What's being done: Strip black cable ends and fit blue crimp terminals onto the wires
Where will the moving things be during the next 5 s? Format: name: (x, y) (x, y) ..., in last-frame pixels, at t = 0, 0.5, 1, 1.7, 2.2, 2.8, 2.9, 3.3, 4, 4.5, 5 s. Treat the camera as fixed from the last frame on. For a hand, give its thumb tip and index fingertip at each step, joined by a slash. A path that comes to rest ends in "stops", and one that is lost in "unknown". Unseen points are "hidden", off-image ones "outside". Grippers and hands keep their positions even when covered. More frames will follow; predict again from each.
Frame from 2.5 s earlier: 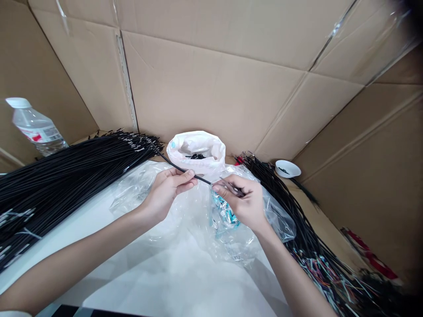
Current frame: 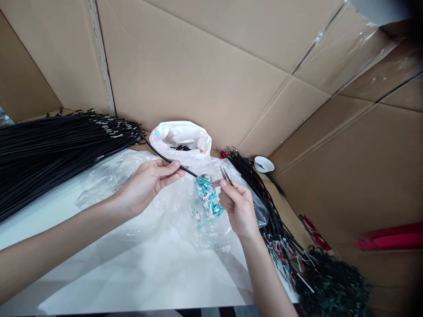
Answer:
black cable with stripped end: (165, 159) (171, 168) (167, 165) (170, 169) (170, 169) (168, 166) (168, 166) (170, 171) (172, 174) (173, 171) (173, 167)
black thread snips: (228, 180) (234, 186) (226, 193) (228, 190) (228, 188) (223, 191) (223, 191) (233, 193) (232, 197) (228, 190) (232, 193)
left hand: (180, 163)/(182, 166) (184, 172)/(187, 172) (185, 167)/(182, 169) (191, 173)/(185, 175) (186, 174)/(184, 176) (187, 170)/(182, 173) (188, 170)/(181, 173) (193, 174)/(186, 176) (196, 179)/(188, 181) (191, 176)/(189, 177) (188, 171)/(187, 172)
right hand: (219, 179)/(213, 188) (221, 183)/(223, 193) (213, 188)/(210, 196) (213, 188)/(217, 192) (220, 190)/(224, 200) (213, 192)/(215, 198) (211, 194)/(213, 199) (214, 192)/(217, 199) (212, 193)/(217, 204) (219, 194)/(219, 202) (218, 196)/(216, 199)

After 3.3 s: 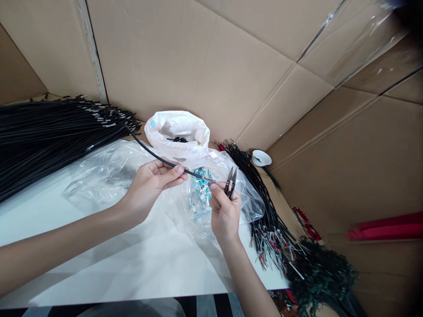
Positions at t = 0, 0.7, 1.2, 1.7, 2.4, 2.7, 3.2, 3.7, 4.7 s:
black cable with stripped end: (165, 162) (166, 165) (168, 162) (168, 157) (169, 162) (169, 161) (169, 164) (169, 168) (144, 131)
black thread snips: (230, 185) (229, 190) (226, 182) (230, 185) (223, 189) (225, 190) (227, 189) (229, 194) (223, 149)
left hand: (189, 165)/(182, 168) (192, 170)/(183, 172) (187, 168)/(184, 169) (184, 162)/(182, 162) (186, 167)/(184, 169) (188, 166)/(184, 168) (189, 168)/(185, 169) (187, 172)/(186, 173) (161, 133)/(158, 136)
right hand: (210, 184)/(214, 191) (209, 185)/(214, 196) (216, 186)/(215, 194) (215, 188)/(212, 191) (206, 187)/(207, 188) (206, 187)/(206, 190) (212, 184)/(211, 191) (212, 186)/(213, 196) (203, 148)/(201, 148)

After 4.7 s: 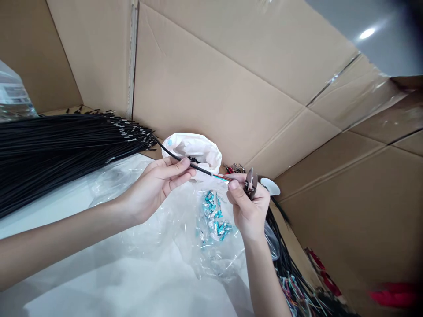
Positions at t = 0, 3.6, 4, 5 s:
black cable with stripped end: (176, 158) (198, 143) (201, 143) (218, 164)
black thread snips: (251, 185) (255, 169) (254, 171) (259, 183)
right hand: (231, 181)/(226, 180) (238, 170)/(236, 179) (238, 165)/(232, 183) (224, 181)/(226, 174)

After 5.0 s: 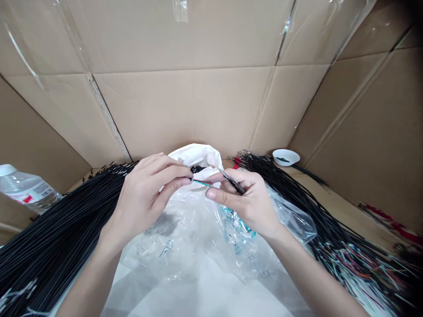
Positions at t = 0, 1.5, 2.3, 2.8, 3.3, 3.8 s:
black cable with stripped end: (194, 180) (198, 189) (180, 175) stops
black thread snips: (233, 182) (226, 187) (225, 174) (226, 181) (225, 182) (222, 186)
left hand: (184, 178)/(191, 179) (202, 200)/(196, 193) (186, 189)/(185, 191) (181, 189)/(172, 214) (205, 200)/(206, 215) (208, 203)/(214, 226)
right hand: (199, 196)/(202, 187) (204, 184)/(214, 196) (205, 179)/(220, 193) (204, 184)/(210, 196) (206, 179)/(210, 204) (201, 187)/(210, 200)

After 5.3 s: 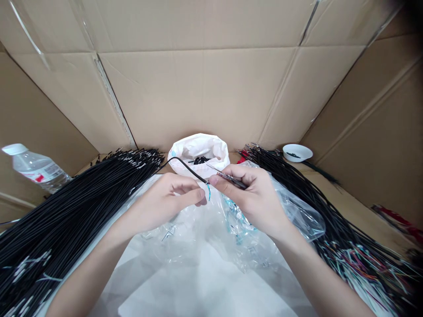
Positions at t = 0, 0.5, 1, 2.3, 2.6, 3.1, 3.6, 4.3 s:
black cable with stripped end: (183, 163) (179, 161) (177, 162) (178, 155) (174, 154) (198, 171) (194, 176) (203, 178)
black thread snips: (230, 179) (228, 181) (222, 177) (221, 176) (219, 173) (233, 172) (234, 178) (242, 170)
left hand: (205, 193)/(201, 208) (202, 190)/(205, 194) (198, 189)/(205, 191) (196, 176)/(197, 176) (201, 177)/(203, 160) (191, 171)/(194, 173) (174, 175)/(191, 179) (187, 175)/(198, 178)
right hand: (207, 176)/(220, 195) (204, 178)/(223, 197) (204, 178)/(225, 195) (205, 174)/(209, 190) (207, 174)/(208, 189) (215, 170)/(222, 185) (215, 178)/(225, 193) (217, 182)/(225, 191)

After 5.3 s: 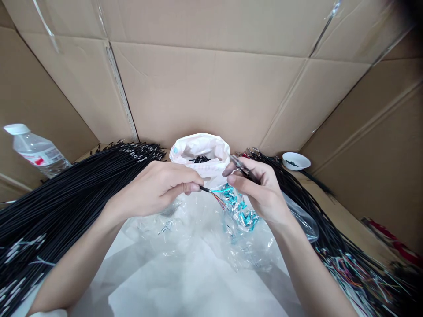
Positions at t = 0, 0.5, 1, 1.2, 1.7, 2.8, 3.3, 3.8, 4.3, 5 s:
black cable with stripped end: (203, 188) (203, 190) (203, 192) (203, 192) (203, 193) (203, 195) (203, 194) (203, 195) (205, 200) (196, 187)
black thread snips: (245, 171) (242, 197) (244, 196) (243, 196) (243, 196) (240, 197) (238, 196) (238, 197) (236, 204) (247, 198)
left hand: (193, 182)/(199, 192) (190, 184)/(196, 197) (189, 185)/(194, 198) (190, 185)/(195, 198) (188, 186)/(193, 199) (187, 187)/(195, 200) (189, 186)/(195, 200) (189, 187)/(194, 200) (188, 190)/(198, 204) (184, 182)/(190, 189)
right hand: (228, 175)/(226, 178) (235, 202)/(248, 212) (236, 199)/(247, 209) (235, 199)/(246, 209) (235, 197)/(245, 207) (233, 199)/(247, 212) (229, 198)/(246, 212) (229, 199)/(248, 216) (228, 204)/(249, 220) (233, 200)/(248, 215)

